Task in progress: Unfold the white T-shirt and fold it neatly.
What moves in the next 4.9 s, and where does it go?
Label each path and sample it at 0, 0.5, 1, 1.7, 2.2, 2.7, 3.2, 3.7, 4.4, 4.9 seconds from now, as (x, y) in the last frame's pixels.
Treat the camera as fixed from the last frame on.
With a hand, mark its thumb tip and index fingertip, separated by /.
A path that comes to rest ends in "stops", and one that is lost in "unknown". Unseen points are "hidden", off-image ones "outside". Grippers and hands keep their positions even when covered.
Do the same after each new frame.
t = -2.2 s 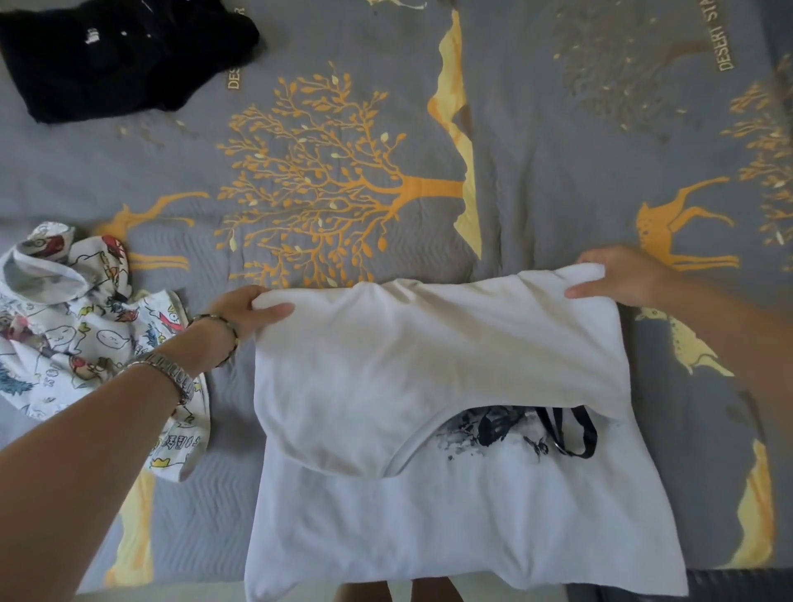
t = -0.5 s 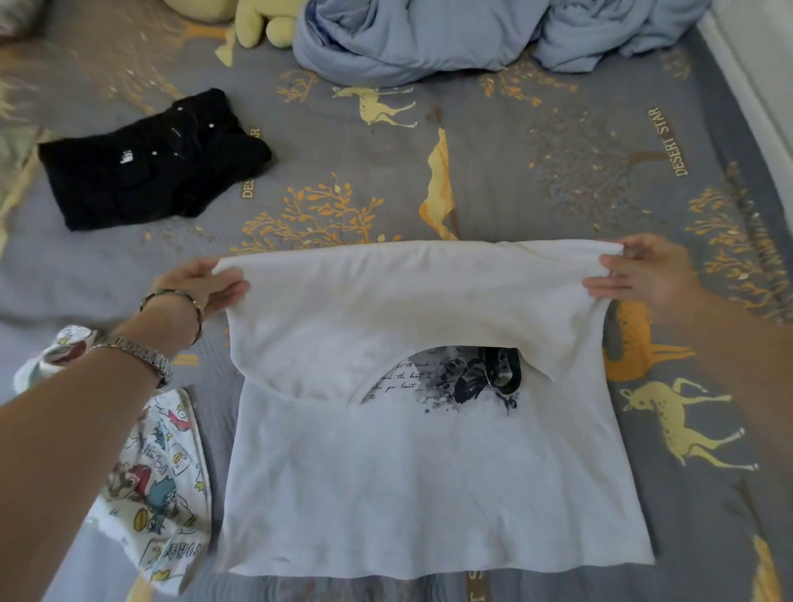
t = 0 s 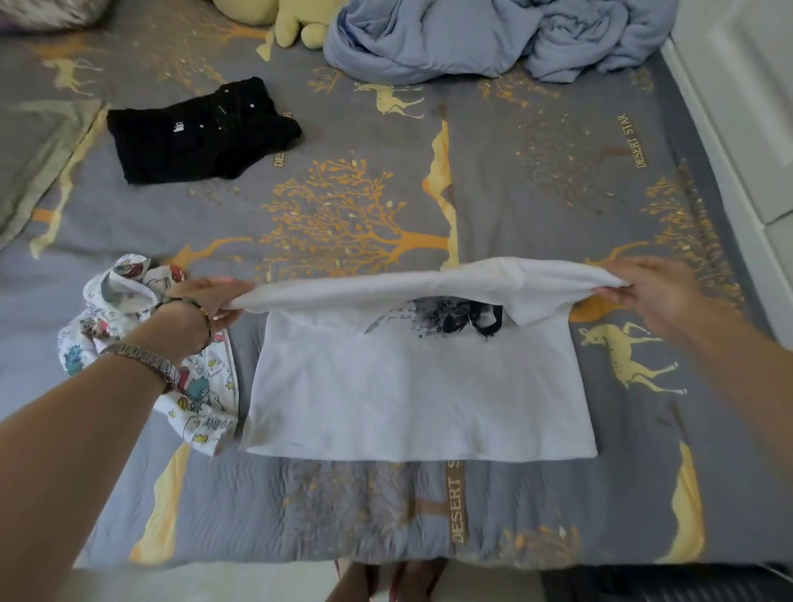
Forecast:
white T-shirt: (419, 360) (418, 388) (418, 396) (426, 397) (430, 395) (428, 396) (427, 395) (321, 397) (312, 396) (341, 396)
left hand: (252, 281)/(236, 281) (259, 417)/(263, 394) (260, 454)/(259, 423) (421, 400)/(415, 336) (462, 418)/(446, 337) (467, 432)/(460, 348) (446, 420)/(442, 357) (257, 385)/(264, 340) (271, 389)/(270, 333) (322, 435)/(317, 340)
right hand: (602, 260)/(612, 271) (592, 428)/(579, 403) (592, 461)/(575, 431) (554, 387)/(562, 364) (571, 370)/(566, 345) (566, 405)/(570, 373) (551, 402)/(553, 355) (332, 392)/(313, 351) (307, 383)/(319, 349) (348, 439)/(370, 336)

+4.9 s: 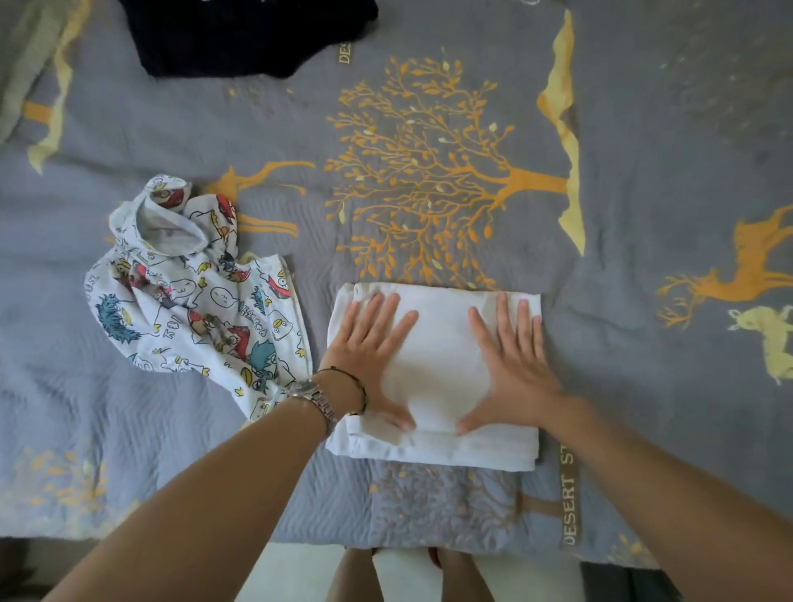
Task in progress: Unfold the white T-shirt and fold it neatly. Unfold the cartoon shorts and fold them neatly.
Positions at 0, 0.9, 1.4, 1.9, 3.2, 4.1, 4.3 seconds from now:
cartoon print shorts: (198, 298) (198, 298) (198, 298) (207, 311) (266, 258) outside outside
left hand: (419, 420)/(410, 305) (186, 295)/(173, 267) (127, 333)/(140, 315) (99, 292)/(72, 265) (144, 294)/(140, 281) unknown
right hand: (452, 429)/(477, 305) (386, 316)/(381, 301) (248, 322)/(251, 310) (179, 340)/(190, 326) outside unknown

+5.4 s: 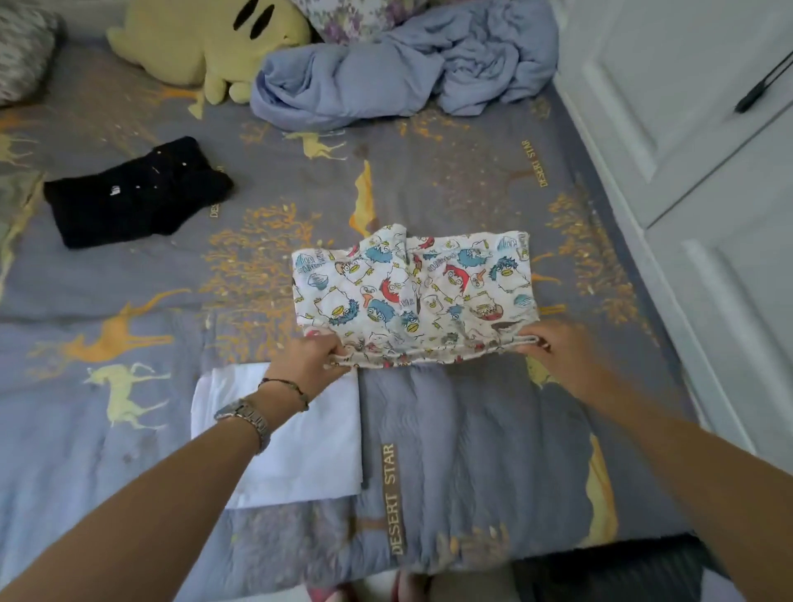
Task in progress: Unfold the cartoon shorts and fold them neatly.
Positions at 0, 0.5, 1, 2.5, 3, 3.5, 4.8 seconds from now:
cartoon print shorts: (415, 302) (415, 356) (432, 360) (385, 337) (356, 350) (351, 354) (358, 424)
left hand: (344, 367)/(338, 358) (358, 464)/(366, 452) (460, 341)/(444, 347) (371, 279)/(365, 236) (300, 340)/(287, 308) (293, 368)/(286, 351) (339, 537)/(354, 518)
right hand: (516, 350)/(516, 339) (523, 465)/(514, 455) (514, 442)/(525, 429) (387, 446)/(366, 408) (337, 464)/(318, 435) (412, 422)/(410, 411) (414, 551)/(419, 507)

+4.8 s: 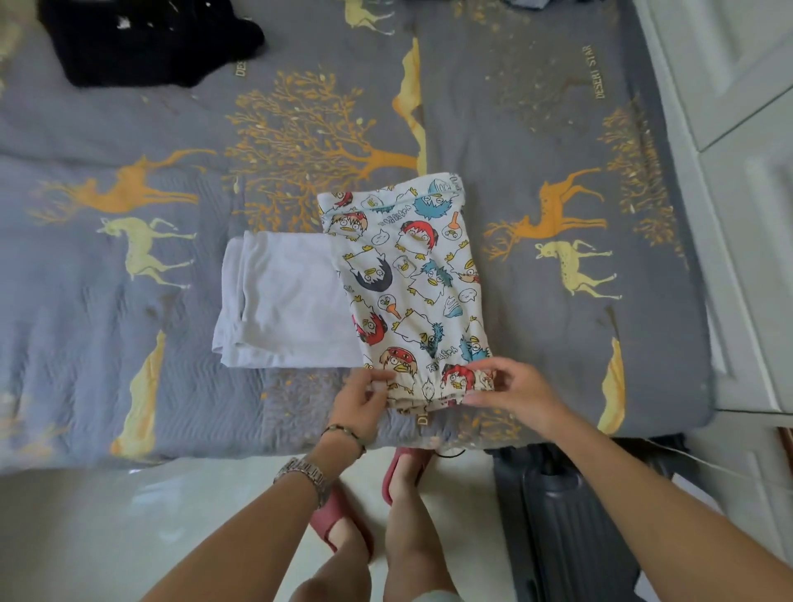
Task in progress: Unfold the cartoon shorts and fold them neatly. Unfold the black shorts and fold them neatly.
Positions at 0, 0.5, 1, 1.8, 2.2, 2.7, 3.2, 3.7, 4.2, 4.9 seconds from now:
cartoon print shorts: (406, 292) (405, 271) (401, 249) (400, 257) (400, 256) (386, 238) (327, 306) (340, 314) stops
left hand: (379, 394)/(394, 379) (380, 337)/(370, 332) (355, 196)/(345, 205) (355, 231)/(327, 200) (354, 239)/(354, 221) (313, 218)/(315, 183) (250, 307)/(250, 271) (304, 319)/(293, 255) (323, 344)/(301, 254) (147, 171)/(146, 166)
right hand: (460, 403)/(462, 371) (473, 338)/(472, 315) (427, 185)/(433, 191) (438, 224)/(464, 196) (439, 233)/(428, 208) (436, 222)/(429, 183) (375, 315)/(369, 276) (316, 326)/(328, 261) (330, 347)/(336, 262) (304, 160)/(308, 157)

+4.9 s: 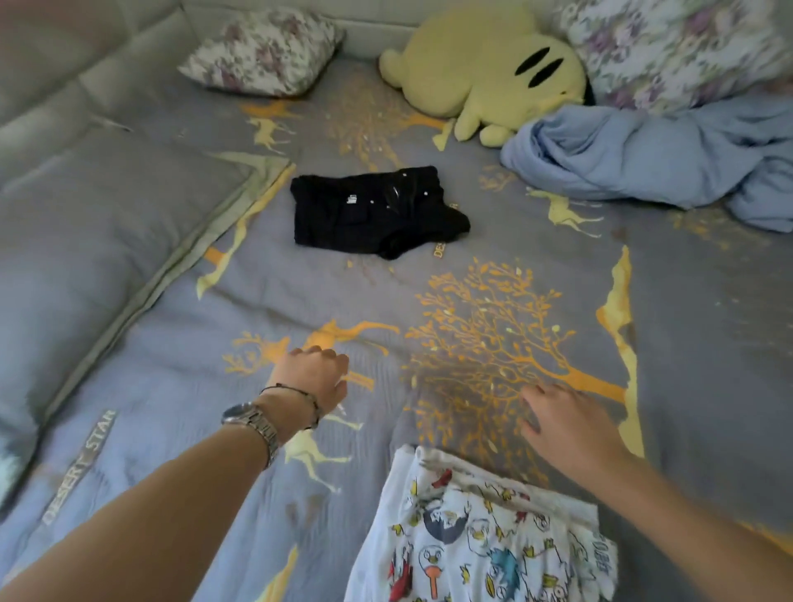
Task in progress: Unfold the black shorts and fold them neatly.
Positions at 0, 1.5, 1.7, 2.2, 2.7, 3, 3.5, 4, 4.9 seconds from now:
black shorts: (375, 213) (365, 214) (342, 239) (271, 370) (225, 480) (255, 477) (245, 474) (230, 491) (242, 487)
left hand: (347, 371)/(344, 358) (355, 261)/(363, 258) (318, 286)/(328, 287) (250, 490)/(254, 494) (225, 576)/(236, 556) (225, 411)/(240, 383) (203, 431)/(206, 417) (147, 448)/(133, 448) (173, 467)/(197, 458)
right hand: (517, 403)/(517, 394) (427, 297)/(428, 291) (411, 303)/(411, 299) (327, 380)/(327, 371) (279, 425)/(269, 409) (294, 409)/(261, 379) (291, 397)/(326, 415) (344, 492)/(334, 387) (325, 421)/(332, 387)

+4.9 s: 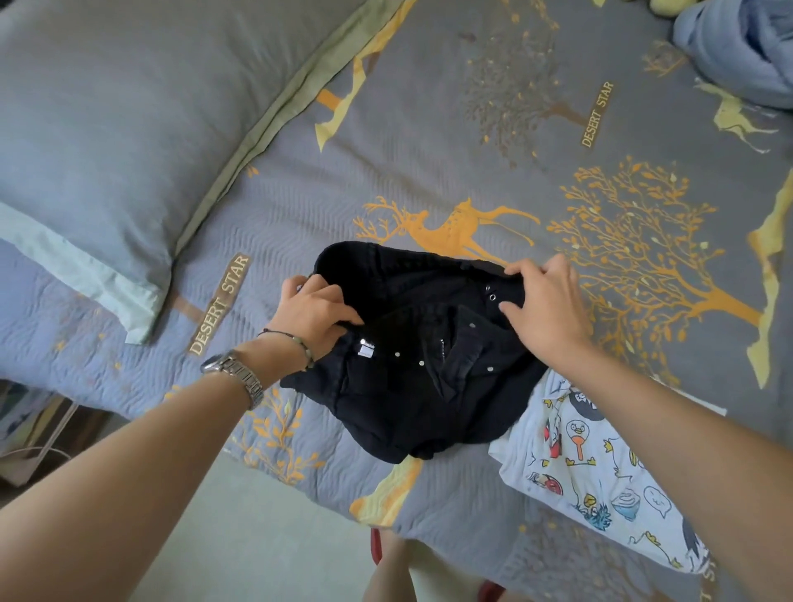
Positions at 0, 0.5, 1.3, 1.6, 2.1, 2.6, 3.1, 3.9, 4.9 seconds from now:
black shorts: (415, 351) (412, 351) (407, 356) (404, 348) (402, 347) (398, 350) (401, 348) (413, 346) (445, 344)
left hand: (339, 324)/(362, 318) (298, 361)/(296, 381) (427, 279)/(423, 254) (454, 332)/(428, 244) (433, 285)/(432, 283) (459, 347)/(441, 314) (462, 331)/(435, 298) (439, 330)/(407, 311) (462, 340)/(444, 260)
right hand: (504, 301)/(513, 268) (493, 291)/(507, 276) (515, 270)/(484, 281) (521, 273)/(476, 279) (474, 322)/(463, 284) (488, 327)/(474, 263) (484, 331)/(485, 308) (500, 341)/(496, 297) (525, 321)/(516, 309)

